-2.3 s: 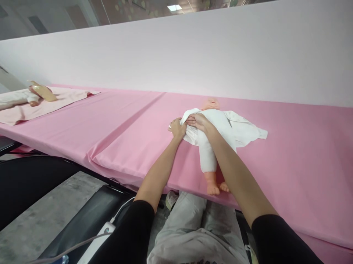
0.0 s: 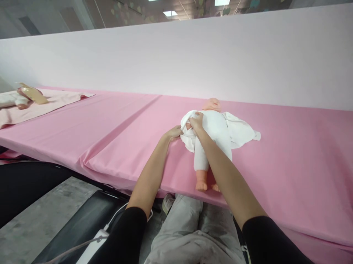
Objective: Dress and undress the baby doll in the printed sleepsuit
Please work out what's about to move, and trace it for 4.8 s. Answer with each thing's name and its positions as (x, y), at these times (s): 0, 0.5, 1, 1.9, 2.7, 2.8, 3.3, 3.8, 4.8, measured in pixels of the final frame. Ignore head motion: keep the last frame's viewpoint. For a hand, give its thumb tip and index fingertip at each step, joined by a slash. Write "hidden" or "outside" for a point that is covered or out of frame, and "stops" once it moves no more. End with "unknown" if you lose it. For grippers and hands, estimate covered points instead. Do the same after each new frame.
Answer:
left hand: (184, 137)/(189, 131) (184, 136)/(184, 132) (182, 131)/(184, 127) (163, 124)/(168, 119) (180, 125)/(180, 128) (181, 124)/(183, 128) (197, 128)/(201, 130) (211, 131)/(211, 132) (207, 132)/(204, 130)
right hand: (190, 121)/(196, 113) (186, 121)/(190, 113) (183, 117)/(190, 111) (184, 120)/(190, 112) (183, 124)/(182, 117) (184, 123)/(180, 120) (213, 117)/(216, 114) unknown

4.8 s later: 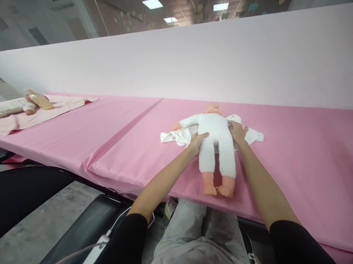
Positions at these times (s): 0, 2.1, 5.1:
baby doll with white body: (213, 132) (194, 126) hidden
white printed sleepsuit: (237, 132) (223, 140) (210, 135)
left hand: (210, 134)/(207, 133) (188, 128)/(189, 129) unknown
right hand: (231, 125)/(227, 122) (233, 129)/(234, 126) unknown

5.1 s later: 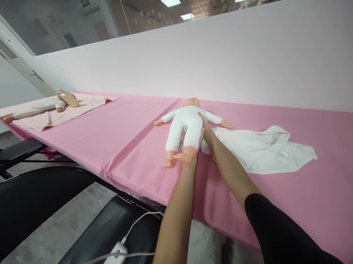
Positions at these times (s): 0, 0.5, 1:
white printed sleepsuit: (259, 150) (259, 150) (263, 158)

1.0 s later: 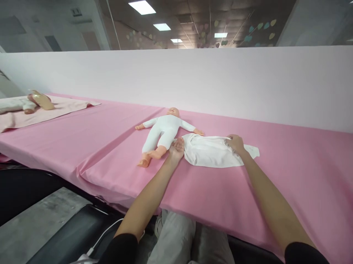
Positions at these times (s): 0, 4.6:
left hand: (175, 143)/(177, 137) (298, 125)/(268, 135)
right hand: (227, 140)/(226, 139) (291, 150)/(289, 141)

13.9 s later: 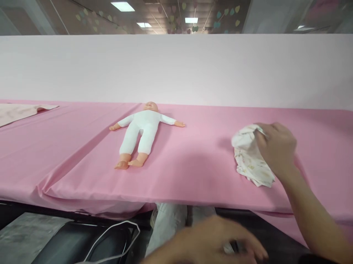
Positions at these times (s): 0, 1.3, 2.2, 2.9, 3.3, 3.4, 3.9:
white printed sleepsuit: (248, 147) (196, 114) (198, 120) (200, 129) (200, 125) (200, 124) (203, 126)
left hand: (255, 246)/(263, 233) (171, 93)/(178, 90) (187, 99)/(186, 99) (209, 100)/(204, 105) (203, 99)/(200, 107) (199, 100)/(196, 107) (196, 110)/(193, 106)
right hand: (260, 130)/(254, 128) (228, 90)/(226, 96) (237, 93)/(231, 87) (211, 103)/(204, 103) (210, 101)/(206, 101) (210, 101)/(205, 100) (223, 98)/(216, 97)

